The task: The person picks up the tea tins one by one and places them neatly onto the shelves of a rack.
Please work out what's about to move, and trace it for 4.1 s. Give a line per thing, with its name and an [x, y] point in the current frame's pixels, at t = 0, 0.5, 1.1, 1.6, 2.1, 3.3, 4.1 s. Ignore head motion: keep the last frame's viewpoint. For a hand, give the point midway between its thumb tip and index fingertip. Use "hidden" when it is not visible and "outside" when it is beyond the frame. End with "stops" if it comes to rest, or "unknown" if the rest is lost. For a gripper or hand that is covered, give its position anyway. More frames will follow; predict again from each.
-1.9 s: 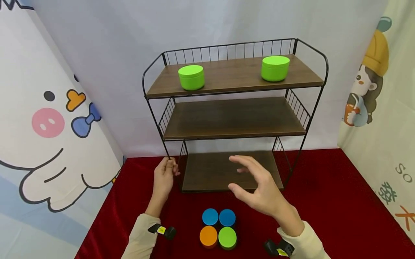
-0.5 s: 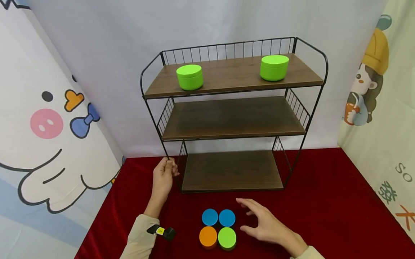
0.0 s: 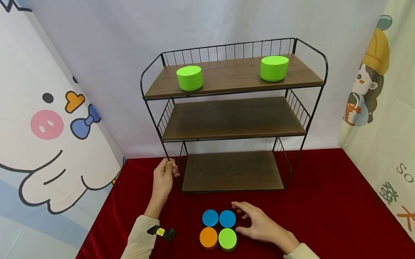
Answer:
blue round tea tin: [227, 219] [227, 219] [227, 219] [227, 220] [228, 219] [241, 205] [258, 183]
right hand: [229, 210] [227, 212] [225, 214] [224, 214] [225, 214] [238, 200] [254, 182]

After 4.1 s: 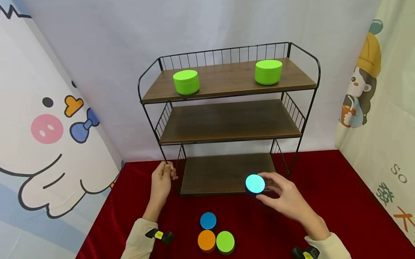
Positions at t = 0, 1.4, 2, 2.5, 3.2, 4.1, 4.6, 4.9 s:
blue round tea tin: [255, 185] [265, 148] [270, 130] [270, 127] stops
right hand: [252, 184] [262, 149] [266, 134] [266, 129] [267, 126] [273, 140] [259, 165] [249, 182]

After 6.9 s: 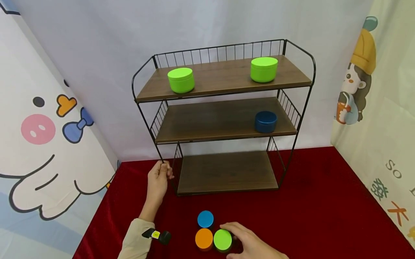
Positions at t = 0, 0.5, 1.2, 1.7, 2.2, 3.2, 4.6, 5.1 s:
green round tea tin: [222, 240] [222, 240] [222, 241] [222, 241] [222, 238] [228, 218] [221, 199] [218, 190]
right hand: [218, 234] [218, 235] [218, 234] [218, 235] [218, 232] [224, 212] [217, 195] [215, 188]

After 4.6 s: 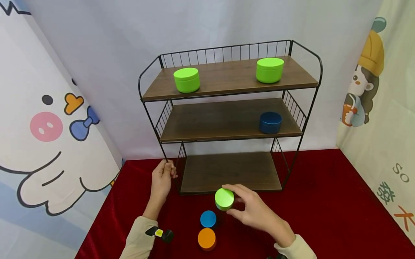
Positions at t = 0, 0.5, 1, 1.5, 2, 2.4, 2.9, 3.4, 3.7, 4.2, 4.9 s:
green round tea tin: [224, 199] [222, 190] [220, 179] [216, 171] [211, 163] [208, 153] [201, 141] [197, 132] [197, 129] [196, 128] [196, 126]
right hand: [221, 195] [219, 188] [216, 177] [214, 170] [209, 162] [206, 152] [200, 140] [197, 133] [196, 131] [196, 128] [201, 131]

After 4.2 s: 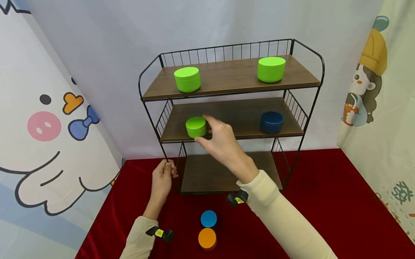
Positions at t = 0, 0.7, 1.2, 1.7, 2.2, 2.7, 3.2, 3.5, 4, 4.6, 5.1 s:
right hand: [197, 128] [202, 131] [209, 160] [219, 192] [224, 206] [220, 209] [214, 212] [212, 214] stops

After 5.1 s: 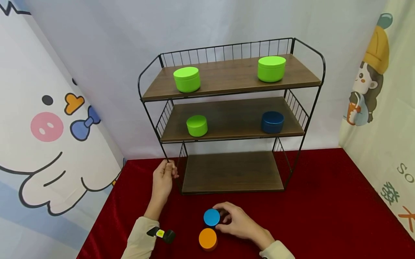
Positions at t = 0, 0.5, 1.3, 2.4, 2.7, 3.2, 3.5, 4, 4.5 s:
blue round tea tin: [211, 218] [222, 211] [237, 202] [247, 194] [250, 192] [254, 190] stops
right hand: [211, 212] [220, 205] [235, 197] [244, 190] [247, 188] [251, 186] stops

